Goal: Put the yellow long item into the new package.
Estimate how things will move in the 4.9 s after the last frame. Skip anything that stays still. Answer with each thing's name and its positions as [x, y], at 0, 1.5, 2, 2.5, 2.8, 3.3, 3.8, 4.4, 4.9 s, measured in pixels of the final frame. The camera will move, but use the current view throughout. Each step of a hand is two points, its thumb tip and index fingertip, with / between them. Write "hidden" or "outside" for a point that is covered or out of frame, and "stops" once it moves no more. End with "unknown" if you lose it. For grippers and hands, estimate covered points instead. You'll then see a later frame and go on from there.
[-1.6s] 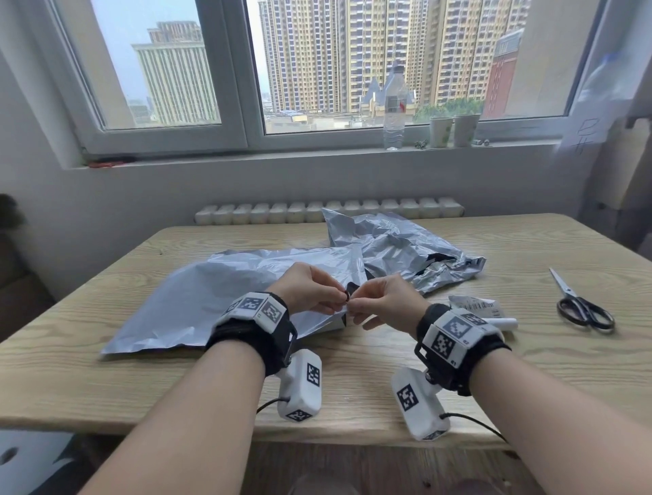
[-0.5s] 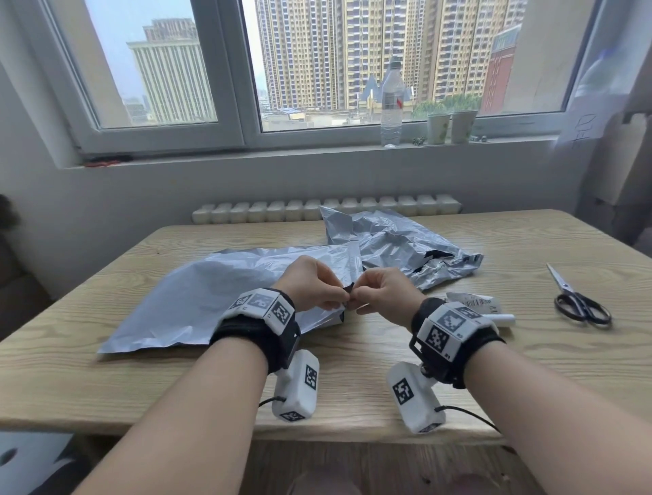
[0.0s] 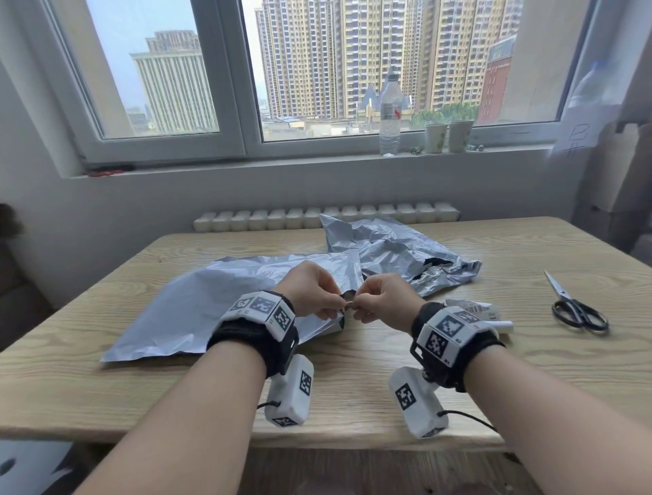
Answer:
clear plastic liner strip: hidden hidden hidden [350, 288] [358, 282] [370, 282] [366, 283] [362, 283] hidden
left hand: [342, 303]/[338, 303] [355, 292]/[341, 297] [344, 304]/[339, 295] [329, 281]/[338, 279] [321, 279]/[331, 277] [321, 299]/[337, 290] [370, 300]/[354, 302] [343, 303]/[333, 284] [353, 325]/[337, 309]
right hand: [355, 300]/[355, 305] [347, 298]/[353, 298] [350, 301]/[354, 300] [365, 289]/[365, 290] [389, 282]/[383, 278] [388, 263]/[384, 263] [356, 293]/[361, 295] [370, 277]/[376, 282] [407, 277]/[405, 276]

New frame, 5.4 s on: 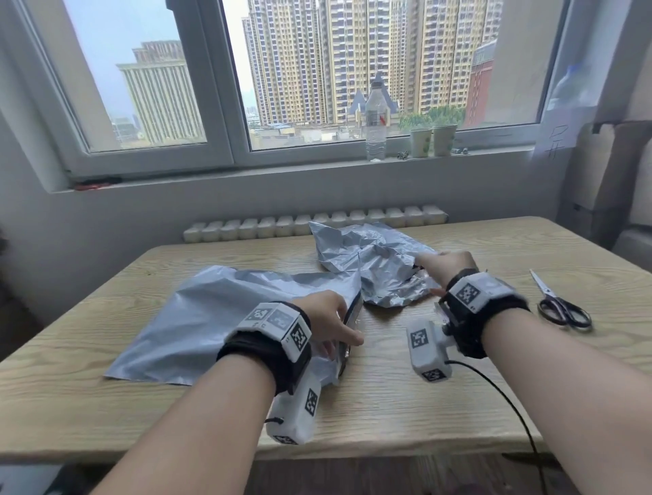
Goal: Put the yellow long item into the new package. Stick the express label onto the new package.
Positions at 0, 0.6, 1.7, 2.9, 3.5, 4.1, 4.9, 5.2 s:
smooth gray mailer bag: [232, 316] [232, 315] [232, 307] [308, 338] [288, 300] [300, 289] stops
clear plastic liner strip: hidden hidden hidden hidden [465, 261] [469, 243] [452, 241] [478, 290]
left hand: [364, 344]/[345, 330] [360, 339]/[348, 320] [387, 296]/[359, 305] [370, 278]/[370, 284] [415, 299]/[408, 293] [461, 245]/[460, 246] [442, 239]/[450, 236] [434, 235]/[436, 234]
right hand: [415, 259]/[422, 265] [365, 301]/[365, 298] [383, 276]/[385, 281] [482, 253]/[492, 257] [462, 258]/[464, 257] [469, 242]/[476, 236] [454, 239]/[453, 234] [481, 237]/[489, 236]

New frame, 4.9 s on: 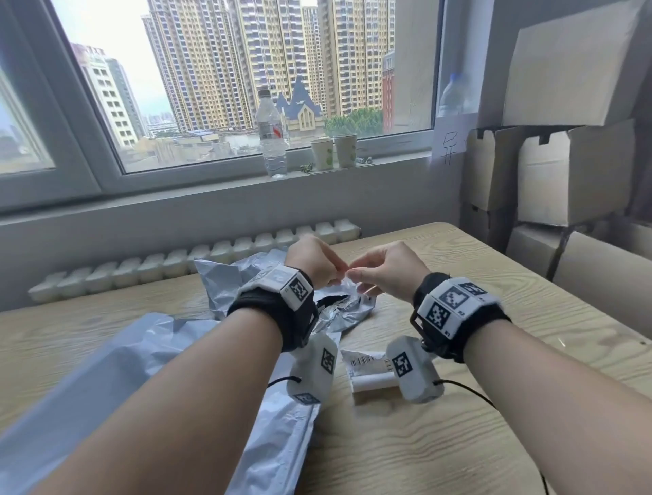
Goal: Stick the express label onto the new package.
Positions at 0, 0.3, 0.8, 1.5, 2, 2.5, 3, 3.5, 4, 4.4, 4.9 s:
smooth gray mailer bag: [178, 357] [178, 357] [176, 365] [246, 347] [188, 319] [172, 270] [178, 295] [188, 309] [157, 309] [73, 234] [137, 383]
clear plastic liner strip: [348, 278] [383, 331] [384, 329] hidden hidden [383, 330] stops
left hand: [340, 275]/[347, 271] [331, 271]/[333, 268] [314, 343]/[331, 333] [241, 211]/[237, 224] [124, 139]/[124, 161] outside outside outside/[7, 202] outside outside outside/[23, 446]
right hand: [350, 276]/[349, 269] [380, 268]/[387, 266] [374, 285]/[376, 292] [366, 368]/[340, 357] [295, 323]/[304, 320] [242, 103]/[247, 103] [254, 129]/[247, 120] [268, 179]/[242, 159] [220, 155]/[216, 155] [124, 143]/[121, 132] [182, 371]/[186, 379]

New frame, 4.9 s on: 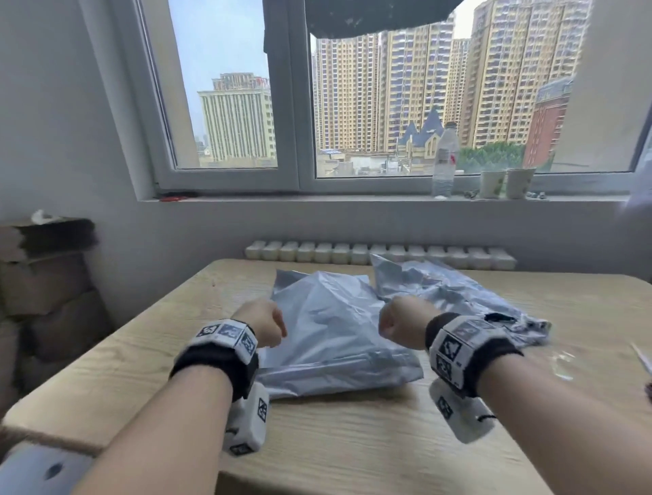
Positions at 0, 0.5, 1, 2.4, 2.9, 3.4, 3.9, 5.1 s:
smooth gray mailer bag: [331, 332] [330, 337] [329, 340] [336, 332] [340, 313] [341, 285] [366, 258] [380, 375]
left hand: [274, 337]/[285, 341] [284, 374]/[279, 368] [273, 385]/[265, 373] [342, 403]/[335, 383] [316, 337]/[326, 334] [309, 222]/[321, 221] [297, 178]/[317, 174] [361, 318]/[355, 302]
right hand: [387, 329]/[385, 337] [397, 364]/[405, 361] [408, 372]/[419, 370] [384, 390]/[385, 386] [375, 334]/[381, 333] [351, 288]/[359, 270] [420, 219]/[411, 225] [370, 340]/[367, 318]

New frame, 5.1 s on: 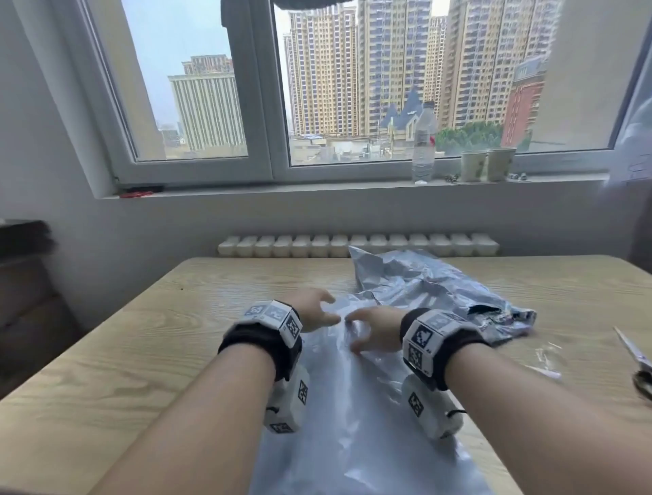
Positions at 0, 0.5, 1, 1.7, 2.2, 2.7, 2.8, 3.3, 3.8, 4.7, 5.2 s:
smooth gray mailer bag: [351, 403] [337, 436] stops
white express label: [545, 374] [545, 374] [545, 374] [526, 362] [505, 333] [471, 333] [470, 333] [455, 329] [352, 326] [314, 359] [314, 366]
clear plastic liner strip: [547, 353] hidden hidden hidden hidden [563, 380] [565, 383] hidden hidden [556, 386] [556, 386]
left hand: [338, 320]/[332, 301] [434, 328]/[428, 316] [510, 357]/[512, 344] [509, 354]/[511, 344] [469, 342]/[475, 311] [443, 341]/[445, 305] [444, 343]/[446, 306] [431, 342]/[426, 299] [330, 307]/[340, 301] [317, 335]/[318, 329] [319, 342]/[320, 333]
right hand: [349, 344]/[345, 318] [452, 323]/[451, 320] [554, 371]/[550, 372] [553, 385]/[527, 355] [535, 328]/[527, 318] [532, 341]/[528, 336] [535, 333]/[528, 333] [472, 346]/[446, 325] [376, 358]/[371, 345] [330, 387]/[320, 392] [322, 400]/[320, 406]

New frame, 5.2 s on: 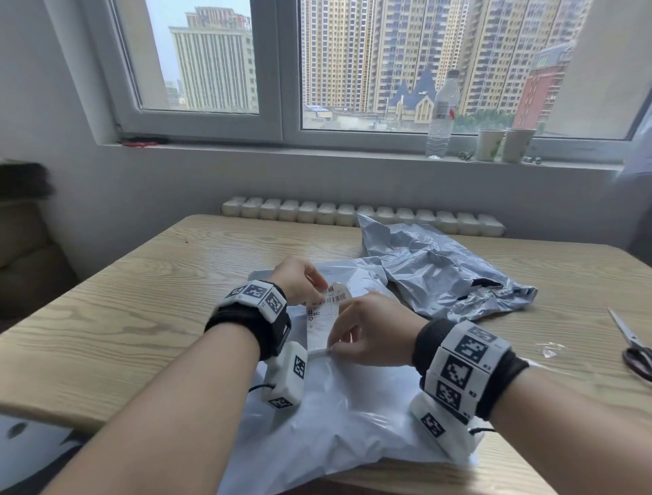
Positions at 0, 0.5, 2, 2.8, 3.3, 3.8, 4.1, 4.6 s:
white express label: [326, 314] [329, 319] [347, 324] [352, 327] [352, 328] [350, 324] stops
left hand: [327, 299]/[328, 290] [324, 310]/[330, 296] [342, 356]/[337, 307] [328, 359]/[325, 309] [317, 349]/[314, 326] [308, 318]/[309, 303] [342, 350]/[330, 321] [346, 363]/[337, 313]
right hand: [331, 346]/[328, 352] [328, 359]/[314, 363] [347, 352]/[350, 302] [374, 356]/[378, 308] [366, 334]/[369, 302] [354, 327]/[368, 294] [344, 333]/[356, 297] [353, 336]/[361, 298]

